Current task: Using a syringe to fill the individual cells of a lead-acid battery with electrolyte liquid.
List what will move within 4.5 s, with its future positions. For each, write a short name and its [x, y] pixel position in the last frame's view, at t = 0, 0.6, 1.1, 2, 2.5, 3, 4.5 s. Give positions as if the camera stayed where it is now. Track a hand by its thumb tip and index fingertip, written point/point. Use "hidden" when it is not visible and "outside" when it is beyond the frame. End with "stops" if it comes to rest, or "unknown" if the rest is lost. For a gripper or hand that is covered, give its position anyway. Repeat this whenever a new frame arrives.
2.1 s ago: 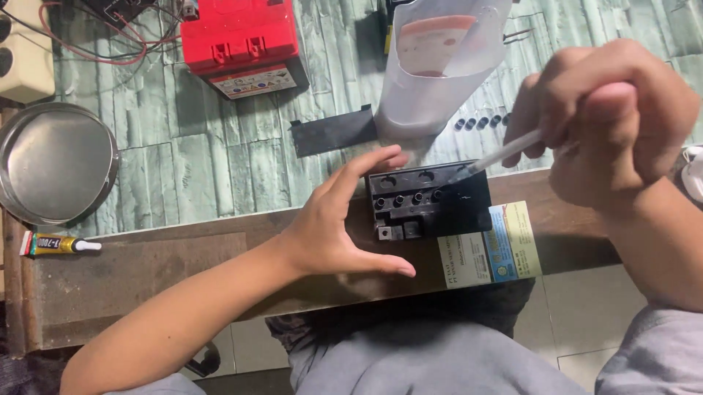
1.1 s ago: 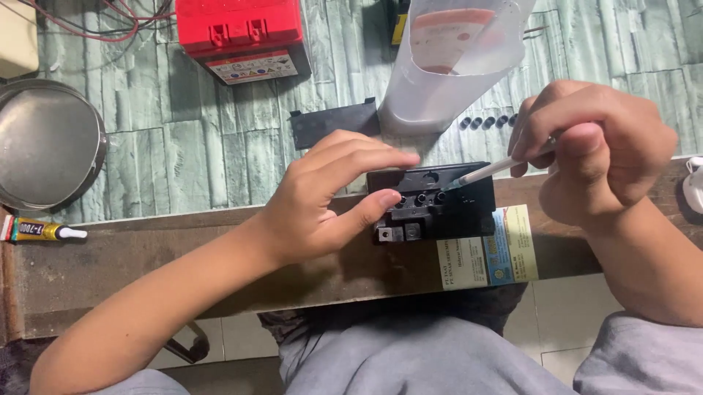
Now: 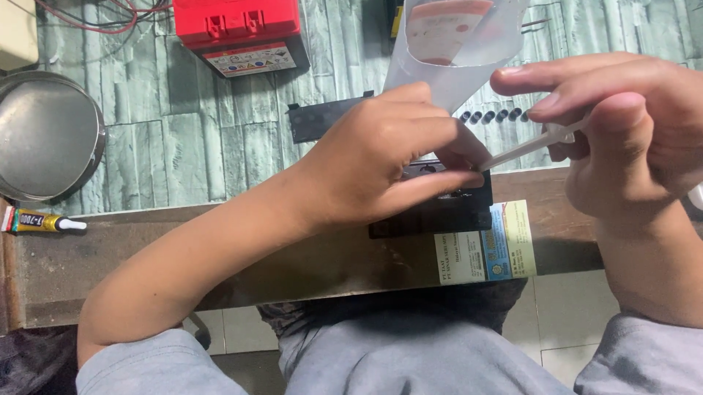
thin clear syringe with white plunger: [532, 146] [531, 152] [528, 153] [529, 152] [527, 165] [630, 1] [595, 26]
left hand: [476, 180]/[470, 170] [478, 181]/[478, 172] [477, 180]/[477, 170] [484, 164]/[478, 157] [475, 149]/[462, 153] [399, 125]/[369, 151] [414, 132]/[366, 158]
right hand: [631, 97]/[550, 107] [700, 79]/[628, 99] [695, 115]/[685, 71] outside/[515, 170] outside/[549, 171] outside outside/[677, 25]

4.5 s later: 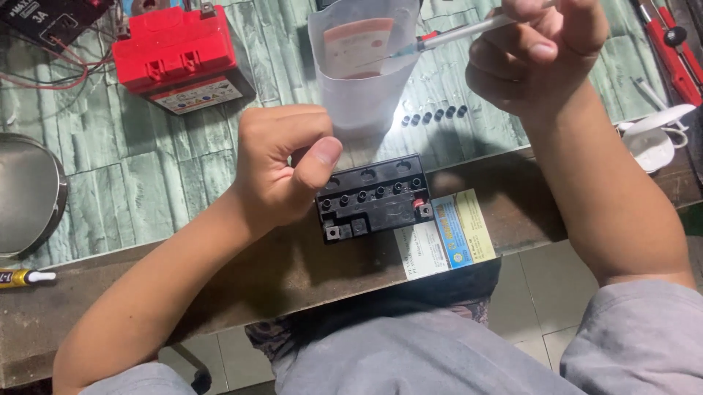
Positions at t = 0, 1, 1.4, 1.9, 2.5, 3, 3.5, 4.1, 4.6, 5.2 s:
thin clear syringe with white plunger: [472, 30] [458, 67] [442, 82] [423, 112] [463, 157] [427, 149] [426, 147] [426, 136] [476, 138] [468, 133]
left hand: [332, 140]/[300, 169] [323, 112]/[324, 123] [377, 127]/[375, 111] [372, 122]/[371, 113] [389, 127]/[402, 131] [383, 127]/[388, 132] [373, 129]/[386, 129] [381, 125]/[384, 119] [442, 235]/[422, 191] [427, 131]/[444, 119]
right hand: outside/[530, 22] [527, 18]/[473, 39] [496, 55]/[446, 58] [455, 104]/[413, 106] [523, 128]/[474, 128] [441, 156]/[460, 196] [444, 154]/[469, 189] [443, 147]/[463, 169] [466, 166]/[441, 163] [583, 126]/[495, 144]

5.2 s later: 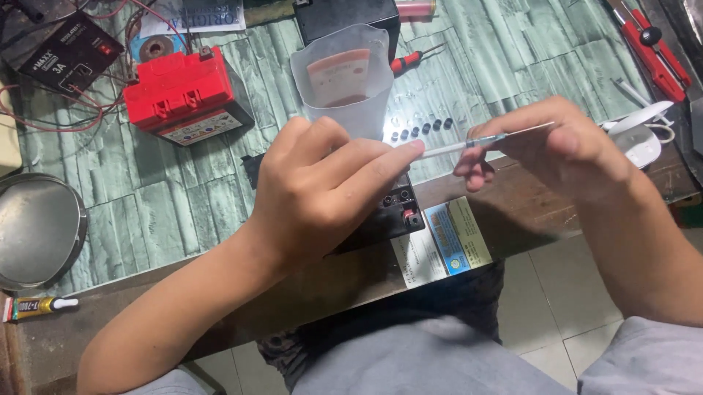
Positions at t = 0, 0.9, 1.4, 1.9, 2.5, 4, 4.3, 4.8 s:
thin clear syringe with white plunger: [439, 151] [419, 180] [422, 179] [429, 175] hidden hidden hidden [362, 174]
left hand: [398, 153]/[413, 142] [396, 164]/[394, 171] [393, 163]/[384, 181] [428, 177]/[390, 197] [423, 205]/[378, 218] [394, 193]/[380, 220] [379, 177]/[374, 219] [370, 185]/[349, 132]
right hand: [541, 139]/[472, 158] [459, 195]/[447, 193] [457, 185]/[468, 175] [440, 179]/[454, 169] [426, 208]/[450, 206] [419, 215]/[455, 219] [425, 202]/[447, 200] [415, 196]/[399, 180]

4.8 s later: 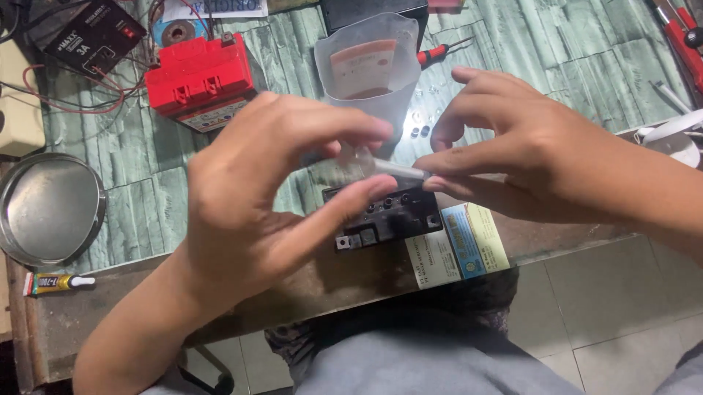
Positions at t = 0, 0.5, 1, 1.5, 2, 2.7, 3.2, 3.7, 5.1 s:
thin clear syringe with white plunger: [384, 167] [382, 156] [398, 152] [402, 154] [400, 155] [403, 171] [398, 174] [393, 169] hidden
left hand: [393, 179]/[376, 122] [404, 163]/[385, 127] [416, 156]/[404, 125] [418, 161]/[409, 127] [405, 148]/[401, 120] [410, 158]/[412, 148] [409, 160]/[405, 141] [398, 154]/[384, 115] [430, 61]/[434, 37]
right hand: [436, 193]/[421, 176] [391, 186]/[395, 168] [393, 185]/[403, 171] [396, 180]/[411, 167] [393, 188]/[402, 167] [398, 183]/[415, 176] [400, 190]/[411, 178] [402, 190]/[399, 176] [416, 58]/[453, 48]

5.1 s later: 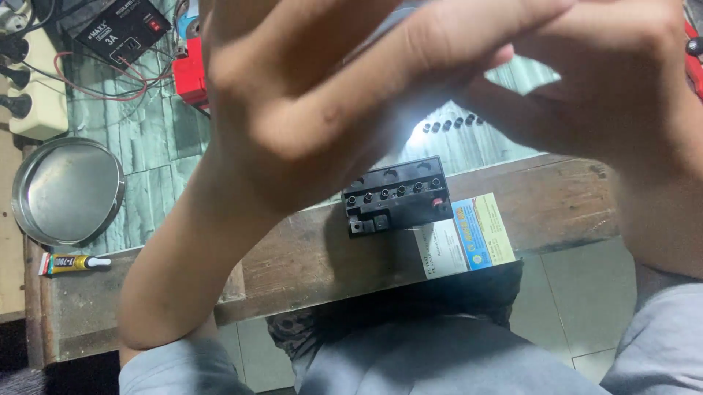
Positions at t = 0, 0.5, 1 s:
thin clear syringe with white plunger: hidden [391, 7] [415, 43]
left hand: [458, 46]/[464, 23] [393, 10]/outside [425, 54]/[398, 47]
right hand: [436, 53]/[470, 45] [389, 41]/[391, 24] [433, 58]/[441, 34]

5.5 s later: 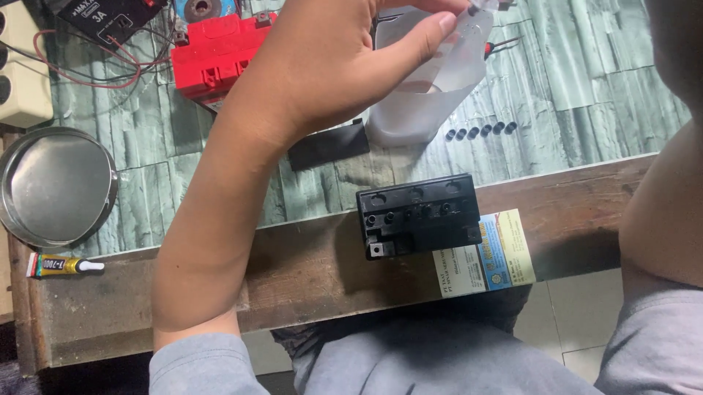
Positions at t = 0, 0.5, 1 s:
thin clear syringe with white plunger: [470, 13] [475, 34] [489, 60]
left hand: [444, 30]/[452, 17] [453, 54]/[457, 48] [470, 74]/[473, 59]

